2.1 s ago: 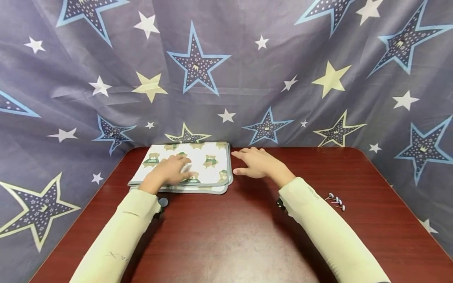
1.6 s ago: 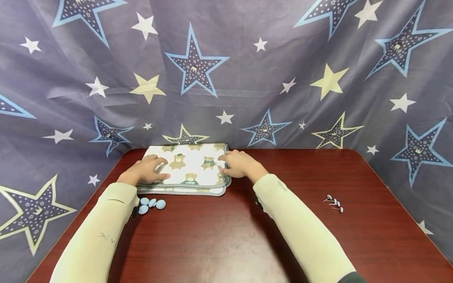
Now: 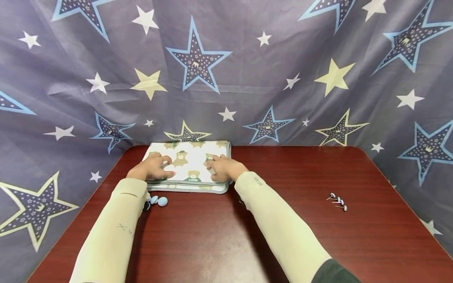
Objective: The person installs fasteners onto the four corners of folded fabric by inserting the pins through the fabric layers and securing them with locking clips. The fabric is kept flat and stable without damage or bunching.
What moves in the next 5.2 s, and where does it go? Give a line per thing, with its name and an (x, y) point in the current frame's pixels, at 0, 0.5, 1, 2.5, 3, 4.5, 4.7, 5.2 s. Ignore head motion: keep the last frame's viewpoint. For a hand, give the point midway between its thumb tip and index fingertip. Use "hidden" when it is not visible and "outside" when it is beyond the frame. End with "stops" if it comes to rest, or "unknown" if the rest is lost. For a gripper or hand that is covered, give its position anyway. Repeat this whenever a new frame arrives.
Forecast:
folded bear-print fabric: (184, 167) (192, 166) (202, 166) (232, 171) (236, 173) (243, 179) stops
left hand: (168, 169) (175, 169) (185, 169) (214, 174) (219, 176) (225, 182) (225, 182) (240, 185)
right hand: (204, 171) (211, 172) (222, 172) (254, 177) (260, 180) (267, 186) stops

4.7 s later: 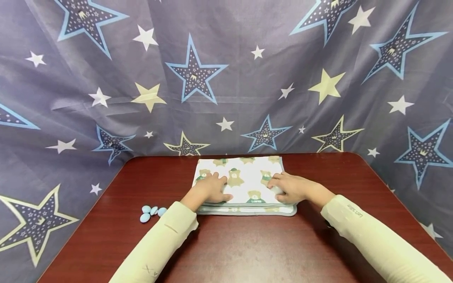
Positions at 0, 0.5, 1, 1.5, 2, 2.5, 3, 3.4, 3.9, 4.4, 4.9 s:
fastener pin with blue head: (330, 201) (330, 201) (330, 201) (330, 201) (330, 201) (327, 199) (323, 198) (313, 188) (303, 186) (292, 182) (275, 187)
left hand: (224, 189) (239, 192) (251, 201) (253, 205) (251, 201) (251, 199) (254, 200) (254, 199) (250, 190) (254, 184) (252, 180)
right hand: (267, 192) (267, 190) (282, 180) (302, 175) (312, 185) (319, 200) (316, 197) (308, 191) (295, 188) (285, 184) (270, 190)

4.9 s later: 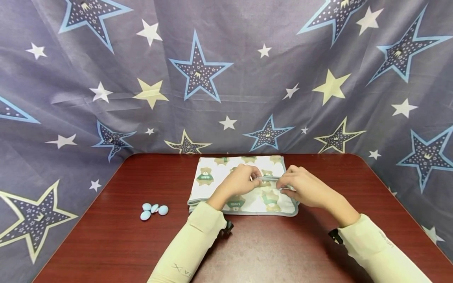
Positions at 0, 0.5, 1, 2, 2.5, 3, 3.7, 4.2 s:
fastener pin with blue head: (279, 188) (270, 188) (275, 196) (273, 199) (271, 198) (274, 196) (274, 193) (268, 184)
left hand: (255, 180) (252, 179) (255, 195) (251, 194) (251, 194) (254, 202) (253, 185) (251, 176)
right hand: (274, 191) (264, 190) (269, 197) (268, 202) (265, 199) (269, 197) (269, 194) (262, 185)

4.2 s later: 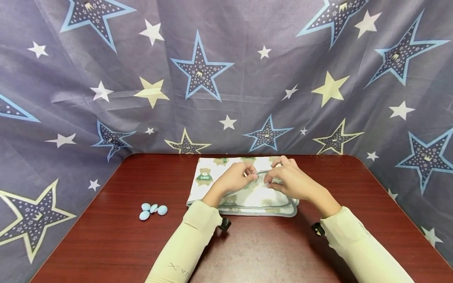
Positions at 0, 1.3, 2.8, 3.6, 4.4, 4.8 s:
fastener pin with blue head: (267, 184) (262, 174) (262, 174) hidden hidden hidden
left hand: (250, 176) (251, 174) (251, 176) (216, 188) (169, 204) (160, 212)
right hand: (261, 185) (255, 174) (257, 175) (260, 178) stops

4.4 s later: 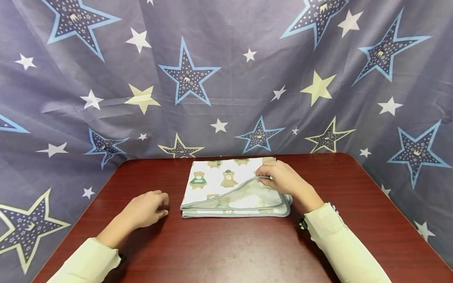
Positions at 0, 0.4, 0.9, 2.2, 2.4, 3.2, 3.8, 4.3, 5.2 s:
round light-blue locking clip: hidden (156, 215) (163, 213) (187, 174) (198, 171) (240, 167) (250, 171) stops
left hand: (162, 208) (153, 216) (157, 214) (184, 171) (194, 169) (234, 165) (245, 169) stops

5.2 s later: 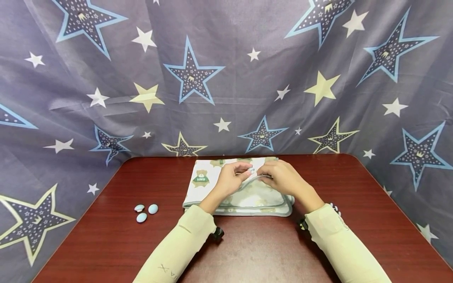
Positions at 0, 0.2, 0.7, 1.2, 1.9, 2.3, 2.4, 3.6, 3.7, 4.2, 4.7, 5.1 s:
left hand: (246, 169) (247, 170) (245, 177) (251, 184) (242, 168) (218, 153) (213, 157) (213, 152) (211, 155) (209, 160) (218, 161) (236, 186)
right hand: (252, 178) (252, 177) (253, 178) (254, 180) (272, 175) (292, 180) (296, 182) (311, 196) (312, 196) (317, 201) (320, 205) (319, 205)

